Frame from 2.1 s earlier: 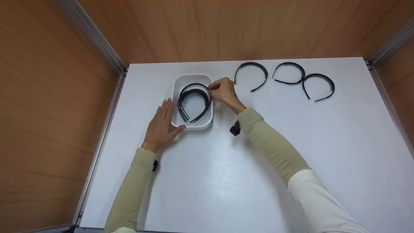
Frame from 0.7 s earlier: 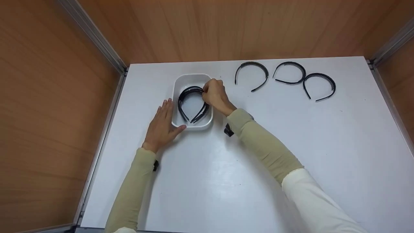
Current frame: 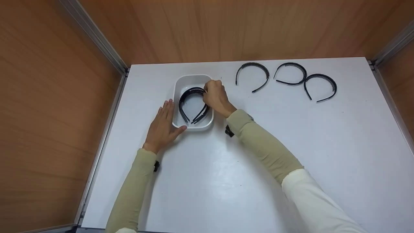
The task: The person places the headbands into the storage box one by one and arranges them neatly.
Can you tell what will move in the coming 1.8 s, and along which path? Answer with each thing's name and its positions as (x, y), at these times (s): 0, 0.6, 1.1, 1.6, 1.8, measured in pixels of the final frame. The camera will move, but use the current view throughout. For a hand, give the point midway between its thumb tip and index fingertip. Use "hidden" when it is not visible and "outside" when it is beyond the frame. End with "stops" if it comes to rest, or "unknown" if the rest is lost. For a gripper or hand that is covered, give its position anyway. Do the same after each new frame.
right hand: (203, 93) (203, 93) (203, 91) (210, 89) (215, 89)

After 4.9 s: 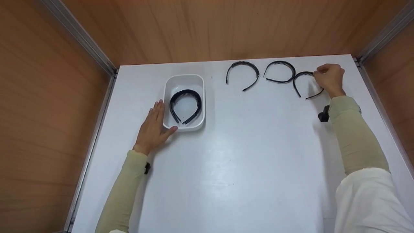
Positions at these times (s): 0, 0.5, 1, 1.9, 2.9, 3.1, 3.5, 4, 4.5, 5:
black toothed headband: (309, 85) (309, 85) (309, 85) (308, 87) (307, 86) (304, 87) (300, 87) (295, 86) (289, 86) (283, 84)
right hand: (313, 70) (322, 78) (322, 84) (320, 86) (319, 88) (317, 88) (312, 88) (307, 87) (302, 86) (298, 85)

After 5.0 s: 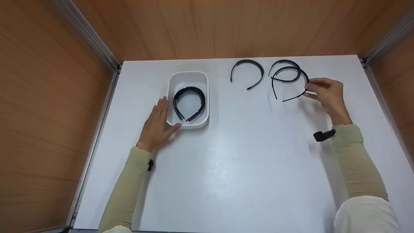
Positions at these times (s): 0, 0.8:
black toothed headband: (290, 83) (275, 84)
right hand: (303, 84) (289, 84)

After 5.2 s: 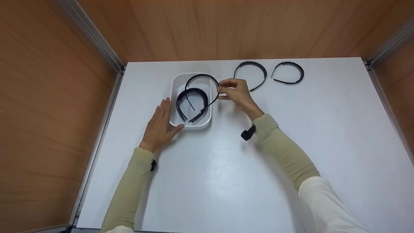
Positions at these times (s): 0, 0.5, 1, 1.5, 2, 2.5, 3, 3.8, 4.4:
black toothed headband: hidden (198, 94) (193, 101) (191, 101) (191, 101) (191, 102) stops

